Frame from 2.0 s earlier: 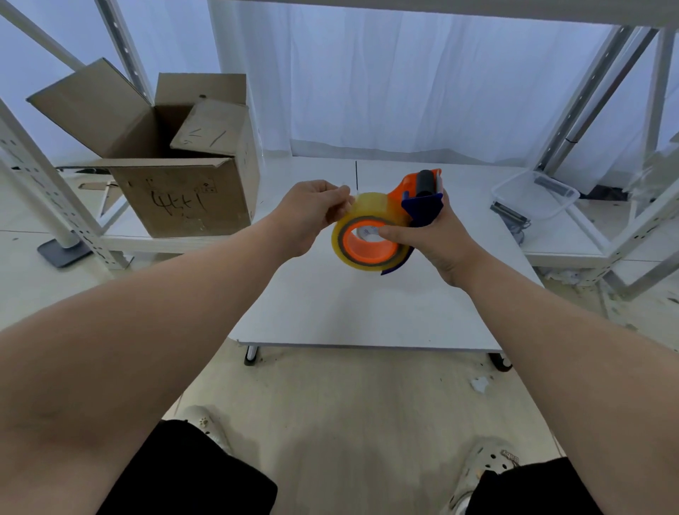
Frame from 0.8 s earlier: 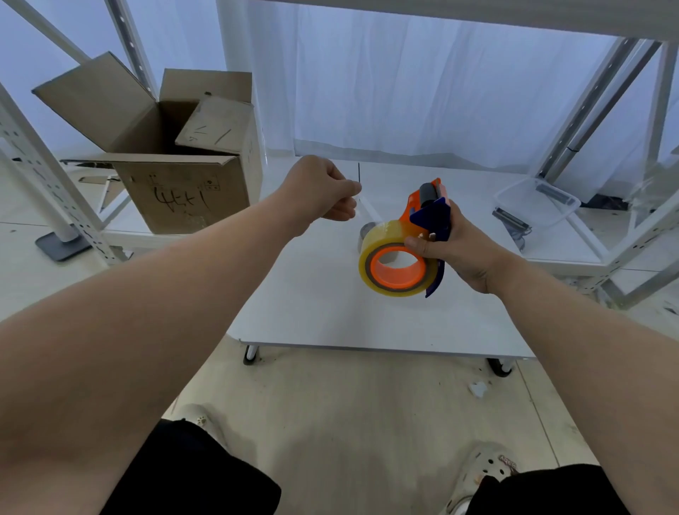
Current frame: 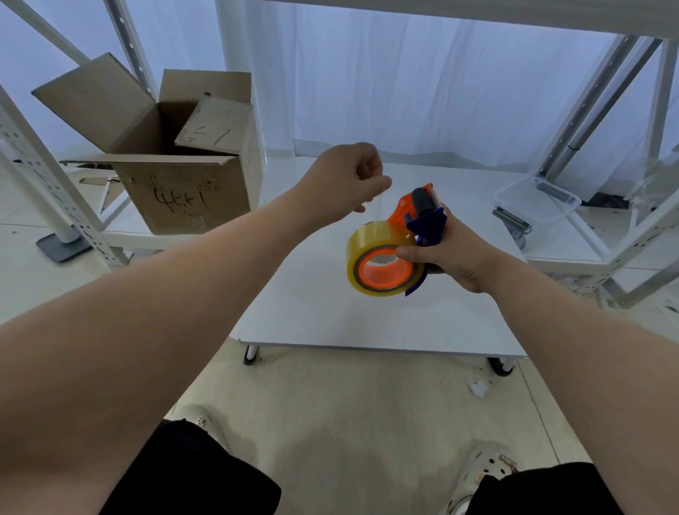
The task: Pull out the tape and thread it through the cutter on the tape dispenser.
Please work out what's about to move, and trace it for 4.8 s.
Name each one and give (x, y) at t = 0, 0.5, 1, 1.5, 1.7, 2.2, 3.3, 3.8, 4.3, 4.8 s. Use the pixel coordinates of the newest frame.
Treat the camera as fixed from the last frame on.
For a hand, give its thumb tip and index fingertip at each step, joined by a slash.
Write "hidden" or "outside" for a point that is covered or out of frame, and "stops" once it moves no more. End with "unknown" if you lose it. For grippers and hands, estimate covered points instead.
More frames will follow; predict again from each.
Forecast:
orange and blue tape dispenser with yellow tape roll: (393, 246) (383, 254) (380, 264) (372, 262) (372, 263) (365, 257) (365, 272) stops
left hand: (387, 174)/(375, 178) (398, 184)/(386, 189) (400, 192)/(390, 198) (386, 179)/(379, 185) (382, 177)/(375, 184) (385, 174)/(377, 181) (352, 214)/(343, 219) (347, 206)/(343, 215) (358, 207)/(356, 216) (362, 217)/(365, 229)
right hand: (395, 253)/(403, 210) (387, 236)/(394, 211) (385, 237)/(380, 223) (380, 242)/(380, 211) (386, 243)/(377, 215) (382, 228)/(378, 203) (353, 269)/(372, 231) (368, 265)/(368, 222) (367, 257)/(365, 223) (369, 243)/(365, 209)

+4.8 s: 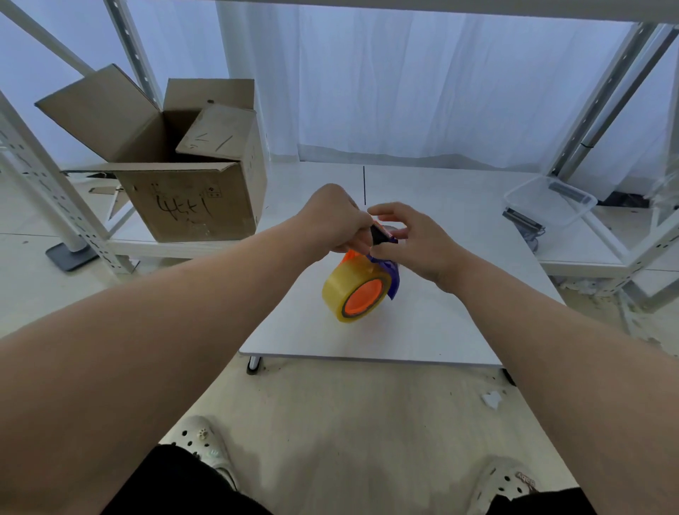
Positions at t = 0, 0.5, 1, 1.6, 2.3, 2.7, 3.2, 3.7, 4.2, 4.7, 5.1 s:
orange and blue tape dispenser with yellow tape roll: (363, 277) (364, 283) (362, 281) (367, 284) (369, 288) (373, 295) (369, 290) (382, 278) (367, 283) (363, 286) (370, 285)
left hand: (363, 222)/(366, 234) (371, 216)/(373, 231) (376, 216)/(368, 234) (366, 246)/(360, 223) (376, 239)/(376, 236) (375, 243)/(373, 241) (410, 277)/(381, 228) (411, 275)/(388, 235) (411, 265)/(374, 239) (395, 271)/(368, 244) (381, 298)/(370, 248)
right hand: (370, 249)/(367, 213) (364, 240)/(377, 236) (373, 228)/(378, 239) (381, 234)/(384, 246) (386, 234)/(387, 240) (388, 234)/(389, 239) (389, 230)/(390, 237) (414, 221)/(414, 229) (409, 230)/(410, 238) stops

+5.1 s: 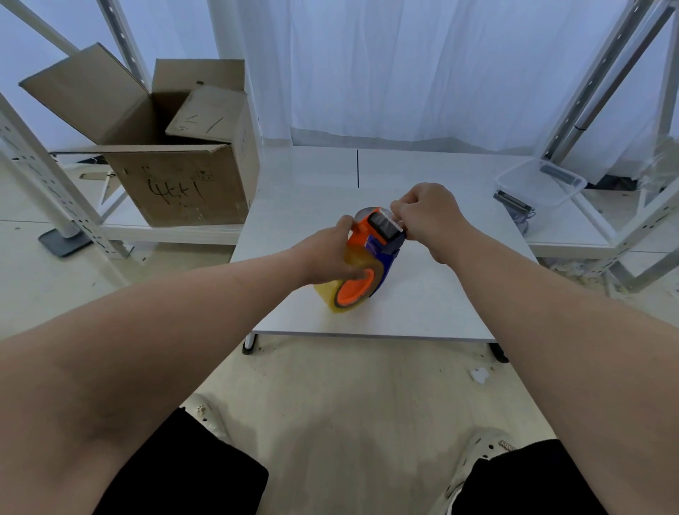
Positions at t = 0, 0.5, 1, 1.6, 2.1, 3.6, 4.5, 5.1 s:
left hand: (369, 276)/(359, 228) (387, 244)/(362, 214) (389, 244)/(361, 214) (389, 255)/(360, 223) (392, 247)/(367, 217) (388, 244)/(367, 210) (391, 241)/(362, 208) (391, 254)/(368, 216)
right hand: (395, 203)/(399, 211) (384, 203)/(385, 211) (385, 198)/(385, 208) (385, 196)/(386, 203) (391, 190)/(395, 197) (400, 181)/(404, 191) (397, 176)/(402, 184) (404, 171)/(404, 180)

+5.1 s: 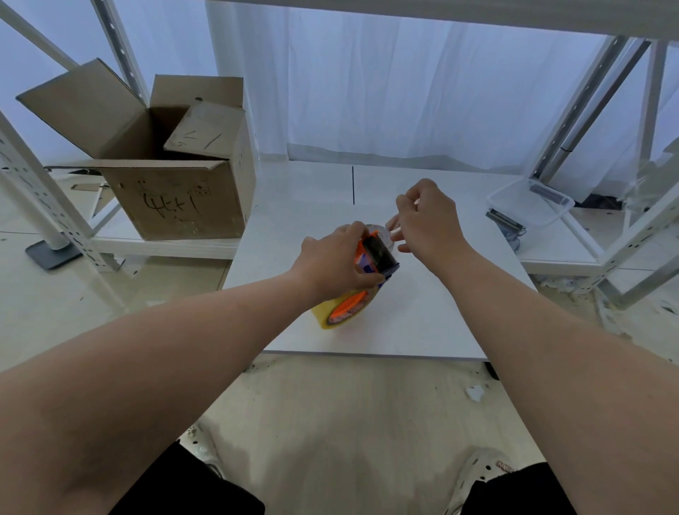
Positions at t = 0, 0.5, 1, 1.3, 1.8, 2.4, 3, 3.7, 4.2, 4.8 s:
orange and blue tape dispenser with yellow tape roll: (354, 285) (347, 282) (348, 285) (351, 288) (352, 295) (336, 294) (342, 284) (329, 282) (349, 282) (338, 287)
left hand: (390, 274)/(367, 235) (381, 266)/(354, 230) (379, 270)/(354, 233) (384, 271)/(356, 236) (383, 277)/(355, 244) (355, 276)/(350, 233) (337, 279)/(331, 227) (326, 263)/(311, 229) (383, 261)/(363, 233) (363, 270)/(345, 234)
right hand: (403, 194)/(403, 203) (400, 199)/(398, 203) (404, 204)/(404, 210) (397, 197)/(394, 200) (397, 203)/(394, 206) (385, 226)/(378, 229) (358, 241)/(364, 244) (322, 199)/(321, 204) (394, 189)/(391, 193) (400, 216)/(400, 216)

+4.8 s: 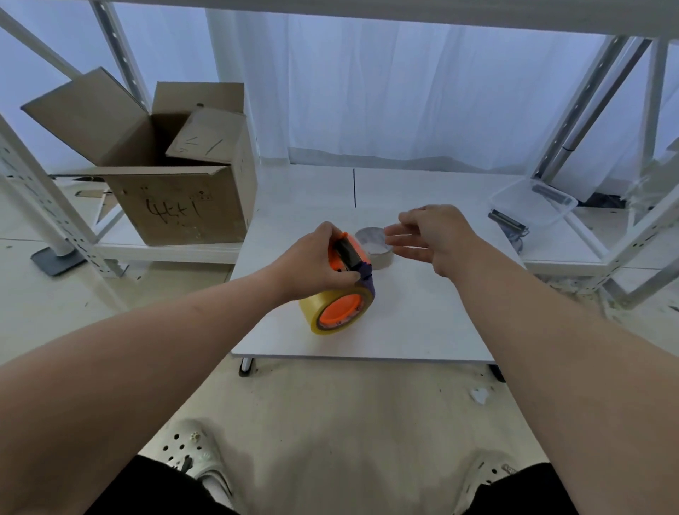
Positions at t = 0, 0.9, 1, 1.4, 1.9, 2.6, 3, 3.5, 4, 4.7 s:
orange and blue tape dispenser with yellow tape roll: (339, 291) (300, 297) (302, 296) (302, 297) (296, 292) (311, 283) (383, 247) (434, 248) (411, 247) (413, 247)
small grey-brown tape roll: (372, 246) (372, 246) (372, 246) (372, 246) (372, 246) (372, 246) (375, 247) (377, 247) (355, 241) (352, 234)
left hand: (364, 274)/(346, 238) (273, 298)/(288, 261) (271, 298)/(288, 261) (276, 295)/(290, 258) (267, 289)/(276, 260) (291, 250)/(271, 213) (384, 248)/(368, 247) (387, 253)/(381, 240) (359, 247)/(350, 250) (400, 256)/(396, 238)
right hand: (401, 219)/(401, 219) (299, 264)/(306, 265) (295, 263)/(302, 265) (301, 264)/(306, 264) (306, 291)/(294, 255) (318, 271)/(320, 247) (393, 248)/(406, 230) (454, 249)/(458, 245) (428, 246)/(431, 245) (420, 240)/(430, 240)

